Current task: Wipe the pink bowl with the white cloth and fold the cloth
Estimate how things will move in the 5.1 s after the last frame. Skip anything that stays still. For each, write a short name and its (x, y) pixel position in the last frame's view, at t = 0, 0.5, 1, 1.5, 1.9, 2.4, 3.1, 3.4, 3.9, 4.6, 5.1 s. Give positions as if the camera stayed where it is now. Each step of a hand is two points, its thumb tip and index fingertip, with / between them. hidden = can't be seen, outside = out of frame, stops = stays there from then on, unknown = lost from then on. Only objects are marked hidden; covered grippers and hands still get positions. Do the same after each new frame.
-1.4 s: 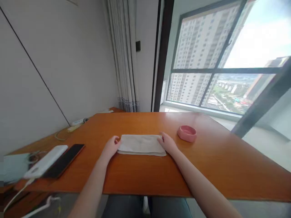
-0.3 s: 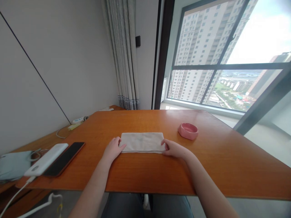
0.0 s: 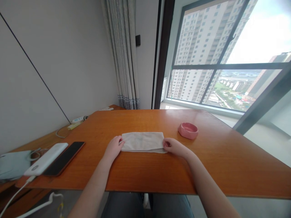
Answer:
white cloth: (143, 142) (144, 144) (146, 142) (154, 141) (155, 141) (159, 143) (160, 143) (196, 147) (209, 155) stops
left hand: (124, 141)/(122, 143) (126, 143)/(121, 144) (127, 135)/(126, 132) (162, 151)/(164, 152) (165, 146)/(167, 146) (158, 140)/(160, 139) (156, 139)/(154, 133) (154, 142)/(151, 135) (152, 140)/(150, 136) (148, 140)/(151, 140) (150, 141)/(151, 141)
right hand: (167, 149)/(166, 148) (160, 145)/(165, 148) (157, 150)/(158, 151) (165, 138)/(166, 143) (168, 133)/(167, 139) (165, 140)/(166, 140) (166, 143)/(167, 140) (204, 145)/(204, 139) (176, 138)/(171, 128) (148, 139)/(143, 137) (152, 136)/(149, 125)

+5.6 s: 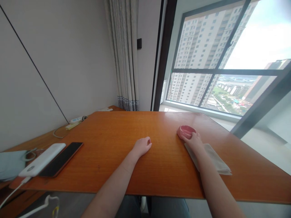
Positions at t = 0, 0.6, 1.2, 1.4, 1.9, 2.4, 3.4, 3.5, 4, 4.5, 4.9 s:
white cloth: (210, 159) (210, 159) (210, 159) (210, 159) (210, 159) (204, 157) (96, 154) (88, 156) (80, 158) stops
pink bowl: (186, 133) (167, 131) (140, 132) (116, 129) (96, 134) stops
left hand: (151, 144)/(150, 144) (156, 144)/(157, 137) (141, 141)/(138, 139) (119, 134)/(115, 134) (101, 137)/(97, 137) (106, 133)/(102, 128) (94, 149)/(92, 146) (85, 151)/(82, 146) (111, 143)/(113, 140) (151, 148)/(153, 147) (153, 148)/(156, 145)
right hand: (183, 136)/(189, 135) (167, 138)/(170, 137) (159, 141)/(160, 131) (165, 136)/(166, 129) (165, 136)/(166, 130) (211, 149)/(216, 149) (152, 164)/(150, 160) (152, 166)/(149, 162) (151, 166)/(147, 160) (151, 146)/(144, 142) (151, 146)/(145, 141)

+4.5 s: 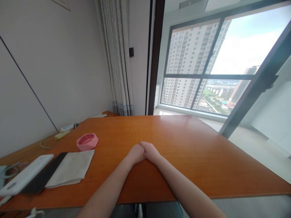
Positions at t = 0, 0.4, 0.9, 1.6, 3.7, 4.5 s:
white cloth: (72, 168) (72, 168) (72, 168) (72, 168) (99, 142) hidden
pink bowl: (87, 142) (87, 142) (87, 142) hidden (142, 148) (142, 148)
right hand: (144, 151)/(138, 146) (145, 151)/(139, 146) (144, 147)/(140, 139) (150, 141)/(147, 139) (150, 136)/(148, 135) unknown

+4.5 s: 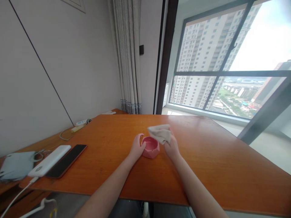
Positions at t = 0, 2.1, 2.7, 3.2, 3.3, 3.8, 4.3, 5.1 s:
pink bowl: (150, 147) hidden (144, 137) stops

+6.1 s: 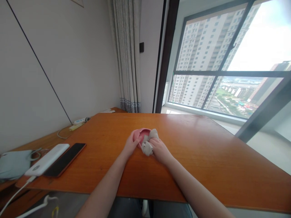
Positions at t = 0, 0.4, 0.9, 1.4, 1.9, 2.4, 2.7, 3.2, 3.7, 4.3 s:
white cloth: (149, 143) (148, 143) (149, 143) (150, 141) (149, 142) (158, 134) (145, 138) (155, 138) (156, 135) (155, 135)
pink bowl: (142, 137) (141, 136) (142, 137) (143, 134) (143, 135) (144, 139) (140, 133) (150, 148) (148, 141) (150, 146)
left hand: (142, 136)/(140, 130) (142, 137)/(139, 129) (141, 135)/(140, 130) (144, 138)/(141, 131) (143, 138)/(139, 129) (143, 136)/(143, 133) (141, 135)/(139, 131) (144, 138)/(151, 138) (139, 133)/(148, 134) (144, 138)/(147, 136)
right hand: (148, 148)/(147, 148) (147, 148)/(145, 147) (147, 148)/(146, 148) (148, 147)/(147, 147) (147, 147)/(145, 146) (155, 143)/(152, 132) (145, 146)/(143, 136) (157, 139)/(153, 138) stops

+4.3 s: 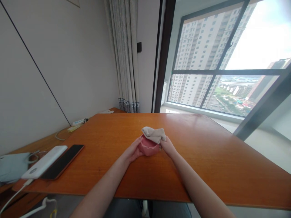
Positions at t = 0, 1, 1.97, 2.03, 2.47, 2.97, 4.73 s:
white cloth: (154, 135) (149, 136) (155, 136) (153, 139) (154, 136) (151, 135) (161, 134)
pink bowl: (149, 146) (144, 141) (150, 145) (151, 150) (147, 143) (142, 139) (150, 138)
left hand: (143, 138)/(146, 136) (140, 136)/(142, 131) (142, 137)/(151, 137) (144, 138)/(151, 139) (143, 139)/(146, 133) (145, 139)/(140, 130) (144, 137)/(143, 132)
right hand: (156, 137)/(152, 136) (152, 140)/(149, 134) (156, 138)/(152, 137) (156, 139)/(152, 138) (155, 138)/(152, 132) (153, 139)/(150, 132) (157, 136)/(156, 130)

